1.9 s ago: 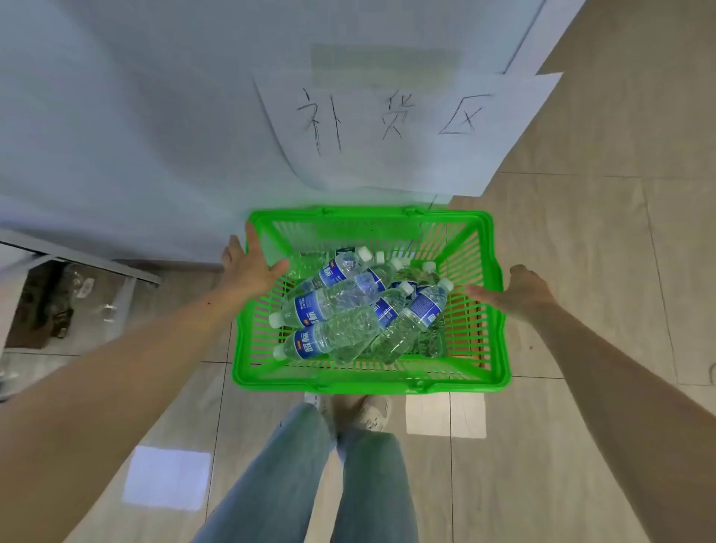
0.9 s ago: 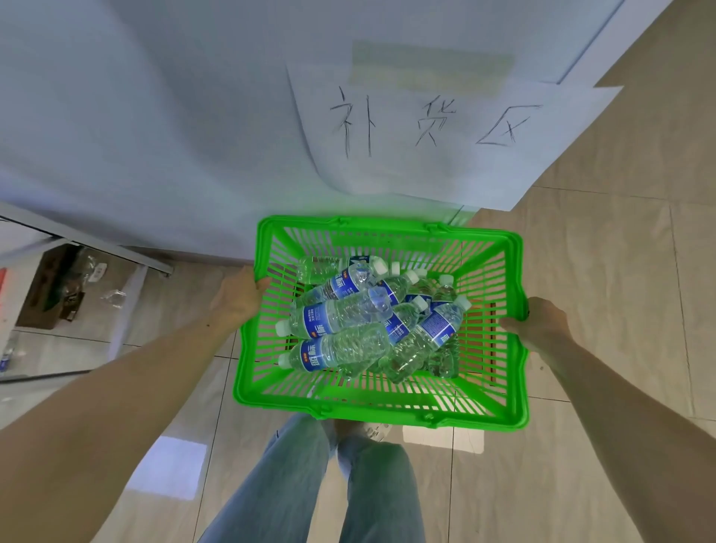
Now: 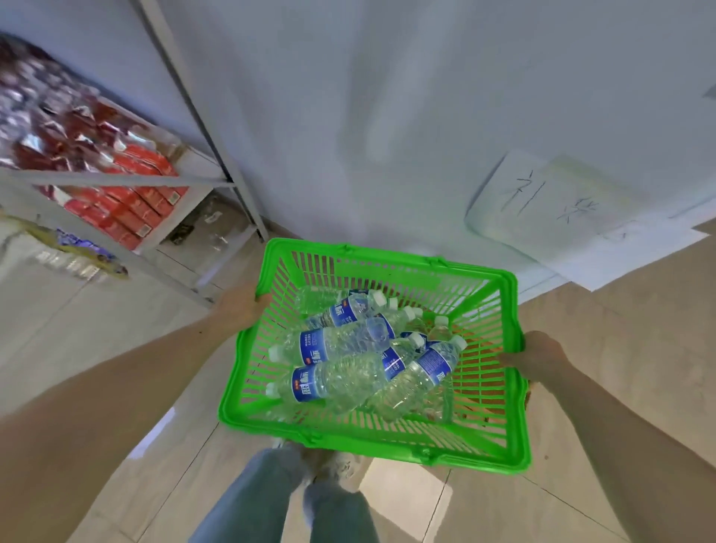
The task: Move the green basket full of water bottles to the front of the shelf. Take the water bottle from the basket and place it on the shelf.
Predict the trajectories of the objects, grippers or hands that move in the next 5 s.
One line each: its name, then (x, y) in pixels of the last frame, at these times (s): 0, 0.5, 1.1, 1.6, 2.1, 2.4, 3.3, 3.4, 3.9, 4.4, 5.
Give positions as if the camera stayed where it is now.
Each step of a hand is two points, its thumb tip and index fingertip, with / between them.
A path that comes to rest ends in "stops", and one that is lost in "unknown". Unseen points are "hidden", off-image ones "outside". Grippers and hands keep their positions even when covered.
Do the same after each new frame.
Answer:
green plastic basket: (378, 353) (216, 364) (45, 389) outside outside outside (65, 298) stops
blue-label water bottle: (333, 341) (333, 341) (333, 341) (333, 341) (333, 341) (333, 341) (333, 341) (333, 341) (333, 341) (89, 291) (80, 276)
left hand: (271, 293)/(261, 291) (106, 301)/(97, 315) outside outside outside outside (53, 254)/(47, 255) (55, 253)/(50, 253) (69, 271)/(78, 261) (77, 283)/(82, 281) (54, 267)/(64, 260)
right hand: (496, 356)/(514, 358) (356, 353)/(369, 350) (210, 360)/(231, 358) (83, 357)/(95, 360) (35, 324)/(49, 326) (44, 325)/(53, 331) (135, 322)/(141, 324) (137, 322)/(138, 323) (118, 300)/(139, 288) (95, 288)/(121, 284) (94, 275)/(120, 281)

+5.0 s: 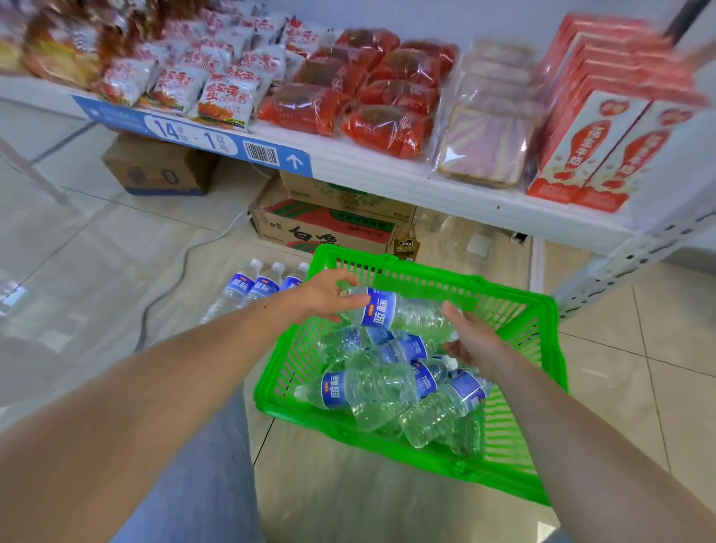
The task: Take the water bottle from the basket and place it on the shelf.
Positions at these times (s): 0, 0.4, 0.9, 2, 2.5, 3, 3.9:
blue-label water bottle: (401, 313) (418, 288) (471, 136) hidden hidden outside outside
left hand: (368, 299)/(361, 288) (399, 212)/(382, 194) unknown
right hand: (443, 302)/(454, 313) (475, 268)/(480, 280) unknown

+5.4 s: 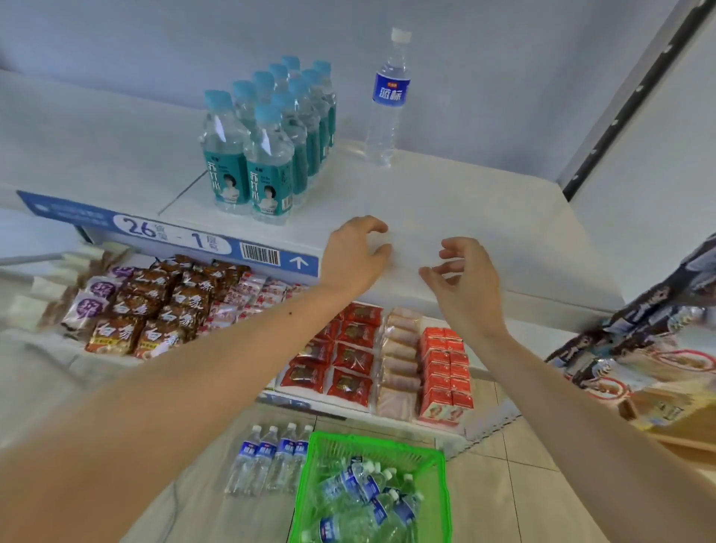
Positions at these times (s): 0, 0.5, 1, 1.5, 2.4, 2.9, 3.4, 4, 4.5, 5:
blue-label water bottle: (341, 526) (341, 526) (341, 526) (343, 526) (377, 470) (394, 416) (419, 314) (423, 146) (431, 140) (430, 124)
left hand: (386, 243)/(385, 228) (377, 374)/(380, 363) (352, 478)/(340, 469) (334, 506)/(326, 519) (348, 432)/(330, 426) (356, 354)/(349, 351) (410, 215)/(403, 192) (440, 66)/(439, 44) (412, 93)/(401, 71) (382, 179)/(370, 174)
right hand: (422, 266)/(441, 241) (417, 392)/(426, 377) (375, 493)/(384, 473) (355, 535)/(356, 504) (396, 492)/(401, 469) (414, 474)/(409, 421) (415, 393)/(423, 340) (398, 207)/(431, 179) (400, 179)/(432, 161) (403, 164)/(435, 146)

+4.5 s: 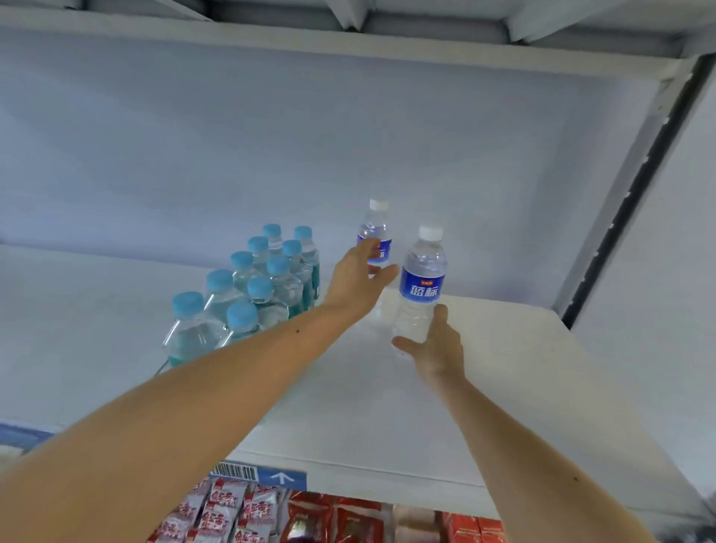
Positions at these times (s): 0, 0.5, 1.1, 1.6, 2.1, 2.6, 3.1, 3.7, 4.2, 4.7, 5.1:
blue-label water bottle: (420, 293) (415, 268) (414, 261) stops
left hand: (396, 264)/(382, 241) (373, 333)/(360, 324) (382, 334)/(365, 337) (378, 333)/(363, 329) (394, 359)/(389, 343) (455, 476)/(456, 455) outside outside outside outside outside
right hand: (393, 339)/(424, 315) (393, 313)/(423, 290) (393, 307)/(421, 285) (402, 313)/(433, 292) (438, 367)/(450, 353) (540, 506)/(539, 487) outside outside outside outside outside

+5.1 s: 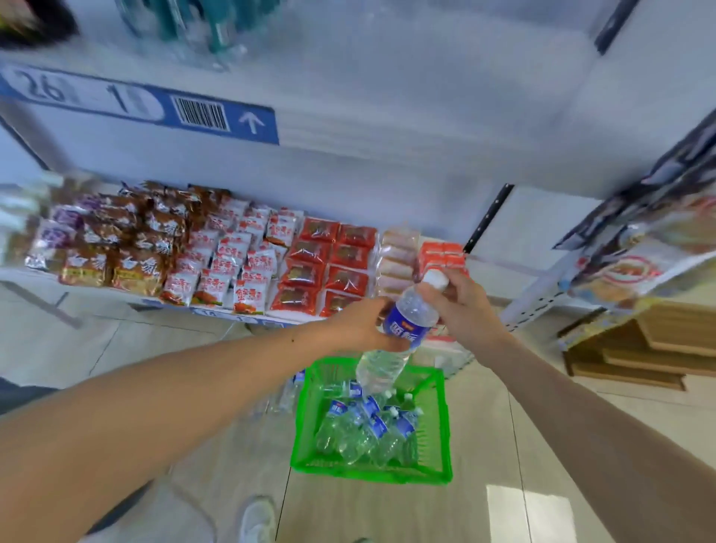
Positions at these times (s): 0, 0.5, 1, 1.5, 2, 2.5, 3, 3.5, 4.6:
blue-label water bottle: (403, 330) (639, 48) outside outside outside outside outside outside outside
left hand: (413, 352)/(407, 319) (536, 160)/(514, 112) outside outside (443, 40)/(428, 11) (433, 46)/(425, 15) (437, 49)/(422, 26) (436, 49)/(422, 24) (462, 53)/(452, 38)
right hand: (418, 285)/(421, 284) outside outside outside outside (452, 28)/outside (456, 5)/outside (454, 2)/outside (523, 60)/(519, 51)

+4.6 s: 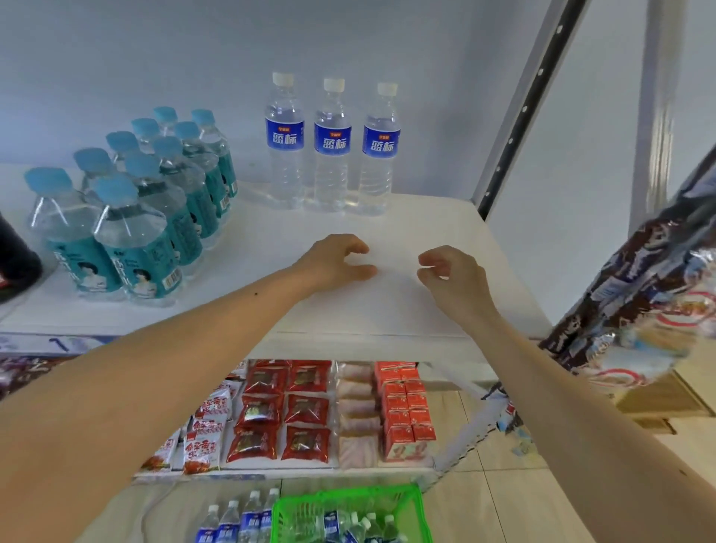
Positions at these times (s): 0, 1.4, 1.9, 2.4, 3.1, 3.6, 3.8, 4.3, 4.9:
blue-label water bottle: hidden outside outside outside (379, 539) (432, 532) (469, 527) (471, 318) (418, 187)
left hand: (376, 267)/(367, 246) outside outside outside outside/(370, 515) outside/(417, 470) (473, 530)/(440, 435) (476, 335)/(433, 277) (436, 210)/(399, 186)
right hand: (424, 269)/(420, 259) outside/(381, 537) outside outside (396, 510)/(392, 494) (456, 460)/(442, 432) (499, 403)/(483, 373) (518, 163)/(509, 133) (436, 105)/(446, 88)

